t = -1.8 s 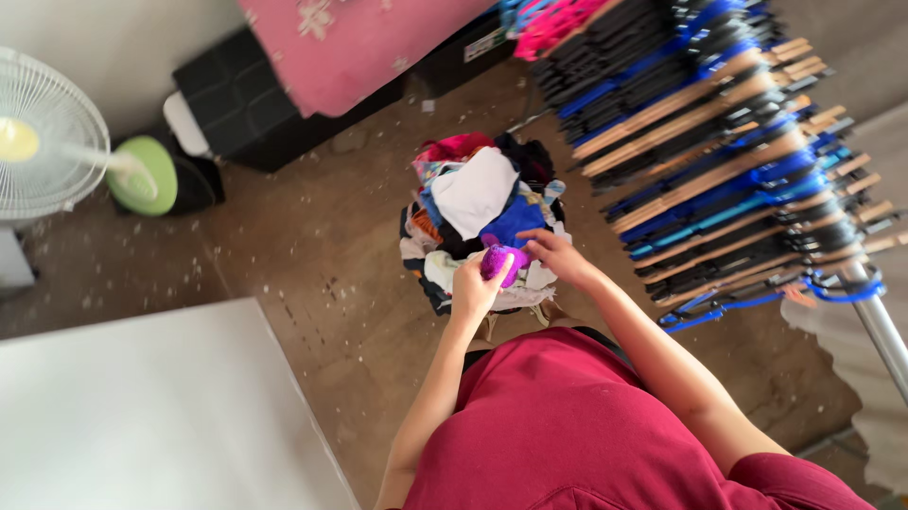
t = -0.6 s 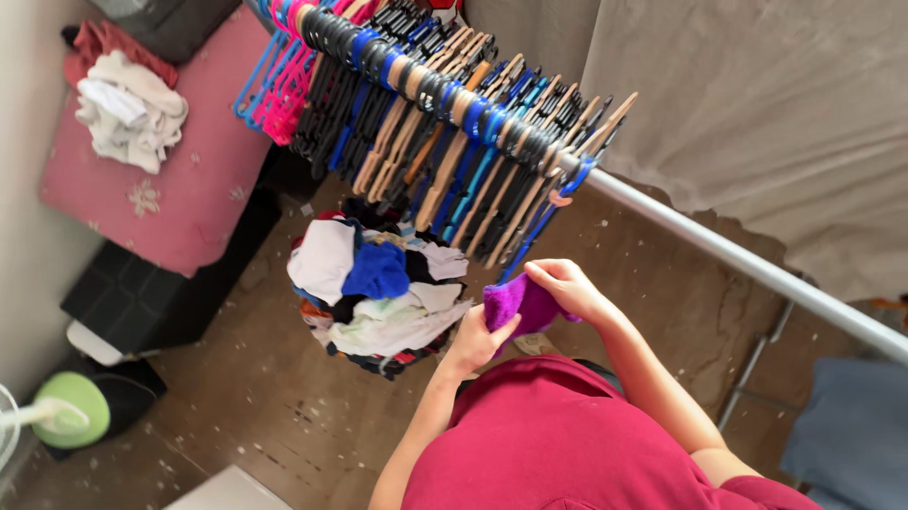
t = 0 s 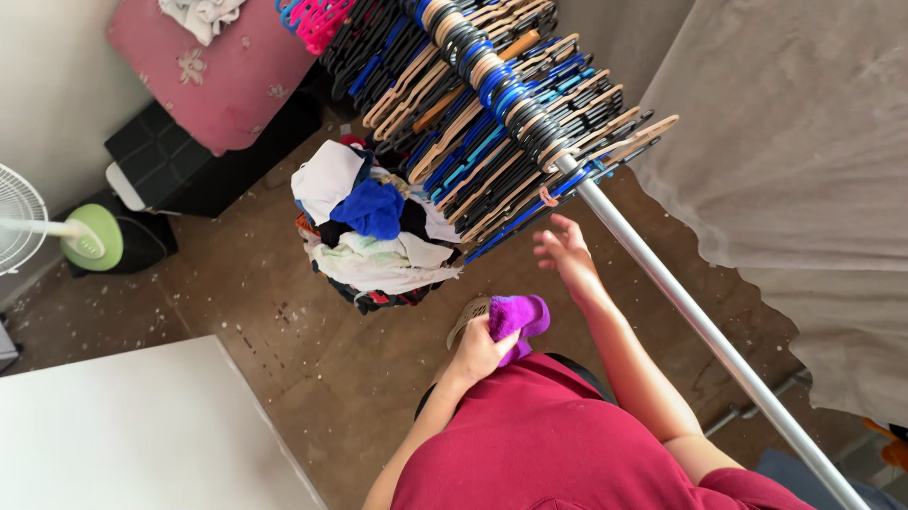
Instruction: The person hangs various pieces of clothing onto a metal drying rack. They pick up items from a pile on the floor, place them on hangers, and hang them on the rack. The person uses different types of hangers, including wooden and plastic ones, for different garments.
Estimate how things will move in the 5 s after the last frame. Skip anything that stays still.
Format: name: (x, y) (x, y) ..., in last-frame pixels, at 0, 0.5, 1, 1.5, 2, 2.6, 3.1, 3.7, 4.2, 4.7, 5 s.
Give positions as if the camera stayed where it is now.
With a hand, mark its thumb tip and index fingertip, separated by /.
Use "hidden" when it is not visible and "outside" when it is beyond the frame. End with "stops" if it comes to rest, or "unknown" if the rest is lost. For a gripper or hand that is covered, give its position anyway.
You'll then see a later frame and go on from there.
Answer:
purple cloth: (518, 320) (512, 304) (506, 294) (498, 296) (463, 305) (363, 406) (349, 375) (386, 283) (398, 284) (389, 268) (356, 284)
black plastic hanger: hidden (548, 227) (574, 236) (575, 242) (524, 271) (403, 298) (365, 245) (367, 225) (376, 237) (388, 226) (375, 252)
left hand: (519, 332)/(517, 324) (518, 318)/(517, 310) (509, 315)/(509, 309) (501, 312)/(504, 304) (475, 315)/(476, 304) (331, 429)/(320, 395) (271, 413)/(270, 374) (394, 284)/(404, 293) (402, 302)/(394, 284) (333, 290)/(342, 274) (330, 291)/(314, 273)
right hand: (547, 236)/(550, 221) (546, 238)/(547, 234) (544, 251)/(545, 244) (538, 258)/(546, 251) (485, 286)/(493, 278) (398, 312)/(391, 318) (399, 277)/(383, 273) (401, 271)/(394, 212) (410, 263)/(400, 229) (427, 256)/(425, 231) (419, 280)/(417, 258)

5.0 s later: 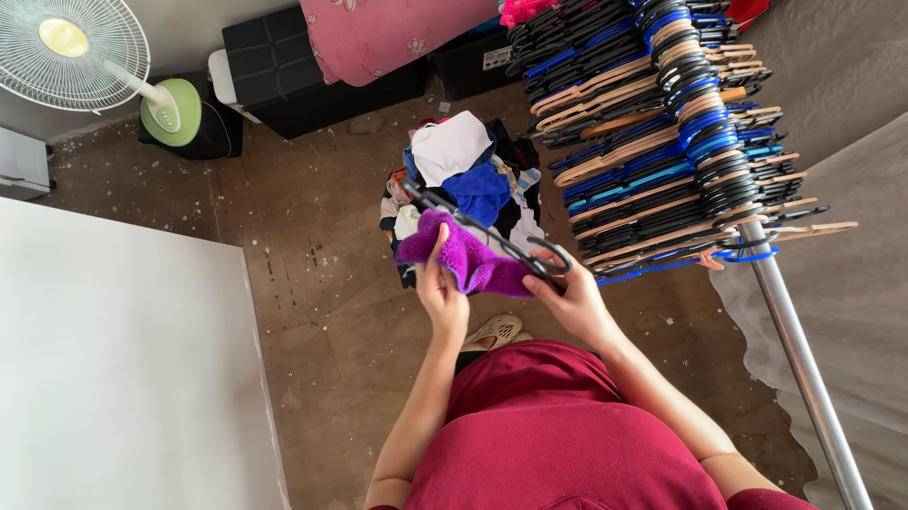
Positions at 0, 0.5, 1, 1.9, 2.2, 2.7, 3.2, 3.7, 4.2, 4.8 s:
purple cloth: (468, 259) (462, 238) (456, 225) (505, 247) (503, 277) (487, 272) (471, 271) (473, 258) (458, 250) (511, 324)
black plastic hanger: (494, 237) (483, 268) (512, 250) (510, 238) (506, 241) (504, 243) (490, 254) (497, 244) (507, 257) (527, 279)
left hand: (443, 256)/(439, 233) (503, 250)/(493, 219) (517, 276)/(514, 259) (491, 242)/(463, 219) (476, 230)/(466, 230) (451, 246)/(444, 240) (435, 221)/(433, 212) (411, 242)/(401, 232) (540, 288)/(534, 275) (481, 312)/(489, 320)
right hand: (526, 281)/(531, 259) (514, 300)/(510, 288) (541, 270)/(532, 258) (537, 273)/(533, 256) (535, 275)/(530, 258) (533, 277)/(527, 262) (531, 282)/(524, 273) (546, 268)/(540, 257) (546, 284)/(542, 272) (561, 300)/(557, 288)

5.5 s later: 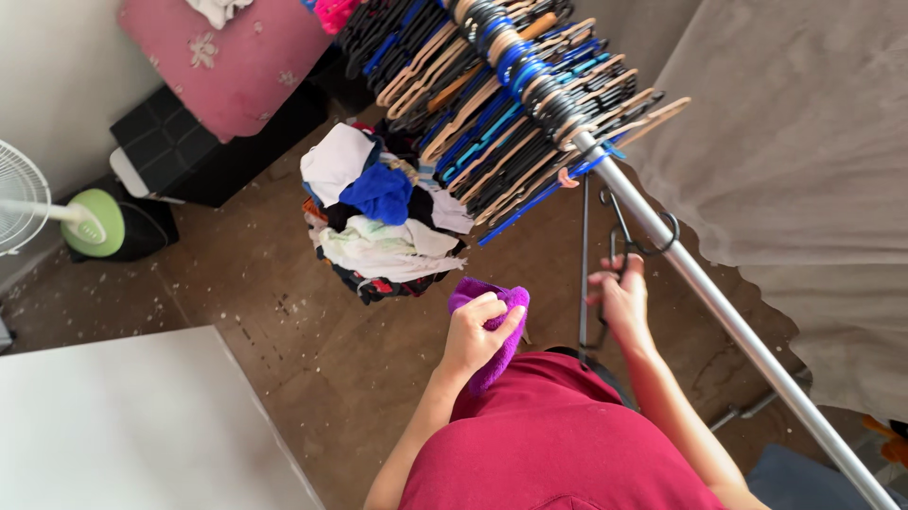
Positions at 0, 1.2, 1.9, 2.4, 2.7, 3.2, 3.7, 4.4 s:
purple cloth: (497, 319) (448, 281) (348, 187) (368, 144) (353, 123) (323, 77) (318, 84) (309, 141)
black plastic hanger: (607, 255) (590, 215) (590, 215) hidden hidden hidden hidden hidden
pink clip hanger: hidden hidden hidden (406, 5) (406, 5) (409, 10) (406, 19) (364, 72)
left hand: (519, 310)/(499, 320) (462, 292)/(461, 269) (336, 170)/(354, 162) (365, 114)/(370, 117) (353, 88)/(349, 86) (367, 53)/(353, 49) (361, 66)/(355, 72) (303, 121)/(298, 128)
right hand: (607, 277)/(613, 264) (579, 243)/(631, 236) (412, 168)/(408, 149) (366, 41)/(367, 38) (382, 59)/(394, 49) (383, 63)/(389, 52) (387, 61)/(395, 60) (389, 59)/(392, 60)

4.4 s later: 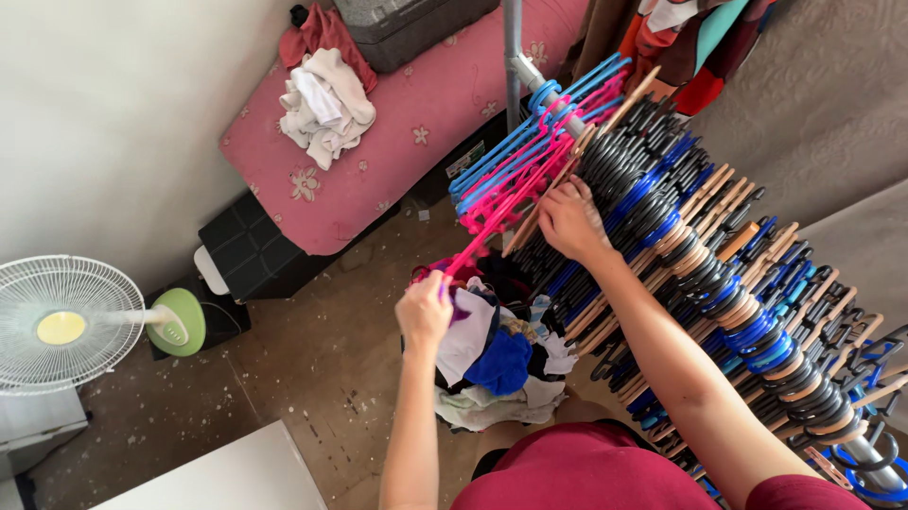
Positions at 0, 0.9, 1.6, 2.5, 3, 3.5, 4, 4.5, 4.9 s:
purple cloth: (453, 300) (449, 295) (441, 300) (418, 310) (416, 334) (441, 355) (447, 403) (425, 469) (486, 479)
pink clip hanger: (504, 215) (507, 216) (497, 223) (469, 221) (491, 257) (490, 261) (475, 281) (492, 313) (541, 396)
left hand: (447, 278)/(440, 285) (453, 285)/(446, 289) (433, 288)/(432, 278) (402, 295)/(399, 293) (427, 330)/(423, 328) (435, 353)/(433, 353) (432, 375)/(430, 372) (475, 439)/(473, 434) (435, 437)/(452, 433)
right hand: (541, 212)/(542, 211) (537, 181)/(549, 156) (552, 167)/(568, 151) (568, 177)/(584, 162) (564, 182)/(580, 165) (557, 170)/(578, 147) (541, 215)/(566, 169) (474, 391)/(472, 352) (598, 461)/(570, 444)

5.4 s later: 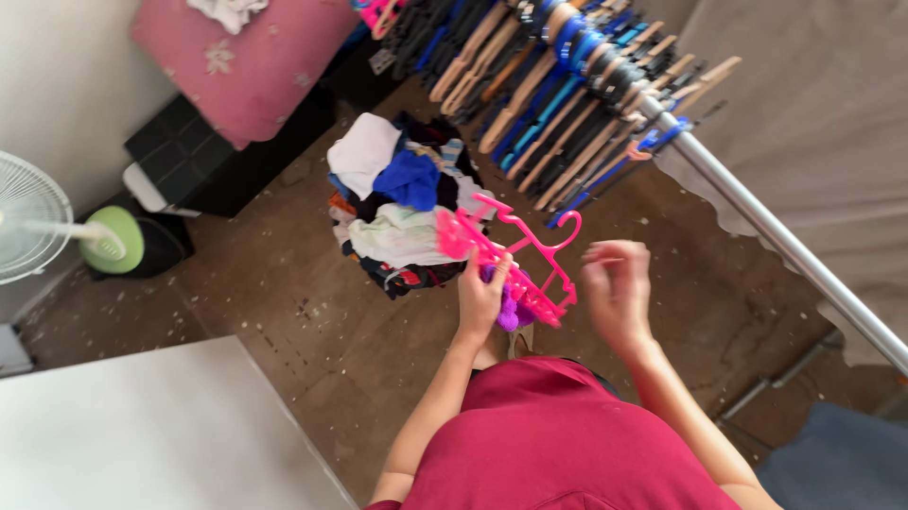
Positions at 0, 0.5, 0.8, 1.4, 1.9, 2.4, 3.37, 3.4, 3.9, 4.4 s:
purple cloth: (509, 306) (509, 315) (465, 284) (515, 283) (537, 282) (501, 287) (447, 222) (447, 223) (456, 230) (472, 221)
pink clip hanger: (511, 261) (535, 258) (551, 249) (607, 251) (638, 269) (532, 261) (492, 259) (494, 258) (500, 248) (500, 238)
blue cloth: (407, 181) (407, 181) (407, 181) (407, 181) (407, 181) (407, 181) (406, 181) (407, 182) (410, 240) (419, 218)
left hand: (506, 258)/(502, 251) (535, 291)/(523, 263) (471, 251)/(464, 244) (521, 262)/(516, 256) (550, 272)/(546, 260) (517, 275)/(510, 251) (422, 196)/(421, 201) (421, 195)/(424, 201) (414, 238)/(412, 233) (432, 267)/(454, 248)
right hand: (585, 266)/(591, 244) (540, 246)/(521, 235) (545, 230)/(530, 217) (560, 259)/(564, 242) (566, 283)/(565, 255) (515, 290)/(514, 264) (469, 238)/(479, 240) (470, 236)/(480, 239) (480, 213)/(482, 211) (494, 223)/(474, 208)

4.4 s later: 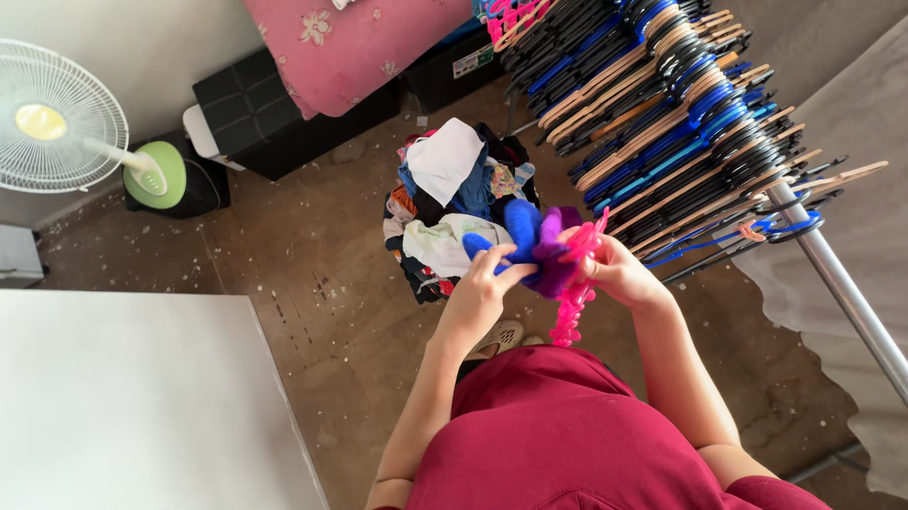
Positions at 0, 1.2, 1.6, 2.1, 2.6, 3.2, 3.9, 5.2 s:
purple cloth: (553, 252) (504, 234) (519, 238) (526, 222) (546, 238) hidden hidden (533, 181)
pink clip hanger: (579, 276) (547, 265) (589, 246) (598, 265) (594, 275) (603, 284) (580, 319) (563, 254)
blue cloth: (511, 238) (478, 288) (531, 284) (527, 269) (534, 285) (533, 340) (513, 302) (508, 190)
left hand: (501, 287)/(530, 275) (495, 276)/(488, 267) (540, 294)/(539, 285) (543, 271)/(542, 251) (547, 267)/(530, 245) (541, 285)/(532, 286) (534, 298)/(522, 315) (446, 204)/(440, 200)
right hand: (579, 261)/(556, 240) (546, 232)/(540, 221) (529, 258)/(546, 238) (574, 252)/(588, 239) (554, 266)/(567, 249) (527, 326)/(524, 304) (529, 351)/(522, 309) (548, 236)/(549, 228)

